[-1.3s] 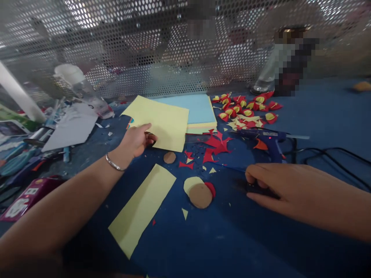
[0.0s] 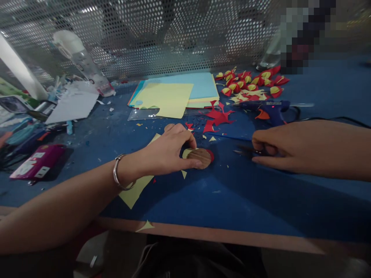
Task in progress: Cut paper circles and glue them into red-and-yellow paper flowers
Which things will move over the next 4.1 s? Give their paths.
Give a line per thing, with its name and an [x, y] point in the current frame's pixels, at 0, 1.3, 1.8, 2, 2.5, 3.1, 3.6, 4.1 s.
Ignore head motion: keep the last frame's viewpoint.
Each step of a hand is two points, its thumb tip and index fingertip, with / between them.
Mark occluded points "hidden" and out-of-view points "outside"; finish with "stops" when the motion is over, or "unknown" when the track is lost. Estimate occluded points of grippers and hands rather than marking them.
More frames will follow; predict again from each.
yellow paper circle: [188, 154] [205, 150] [208, 154] [205, 154] [200, 146] [204, 150] [206, 146] [208, 148]
left hand: [201, 165]/[192, 151] [202, 158]/[205, 146] [207, 150]/[207, 128] [210, 158]/[210, 145] [214, 150]/[200, 147] [212, 157]/[209, 161] [210, 151]/[207, 160] [211, 150]/[207, 157]
right hand: [251, 160]/[269, 158] [215, 147]/[216, 155] [212, 148]/[217, 155] [215, 150]/[212, 152] [216, 154]/[209, 159] [213, 153]/[215, 159] [214, 150]/[217, 152] [209, 154]/[215, 159]

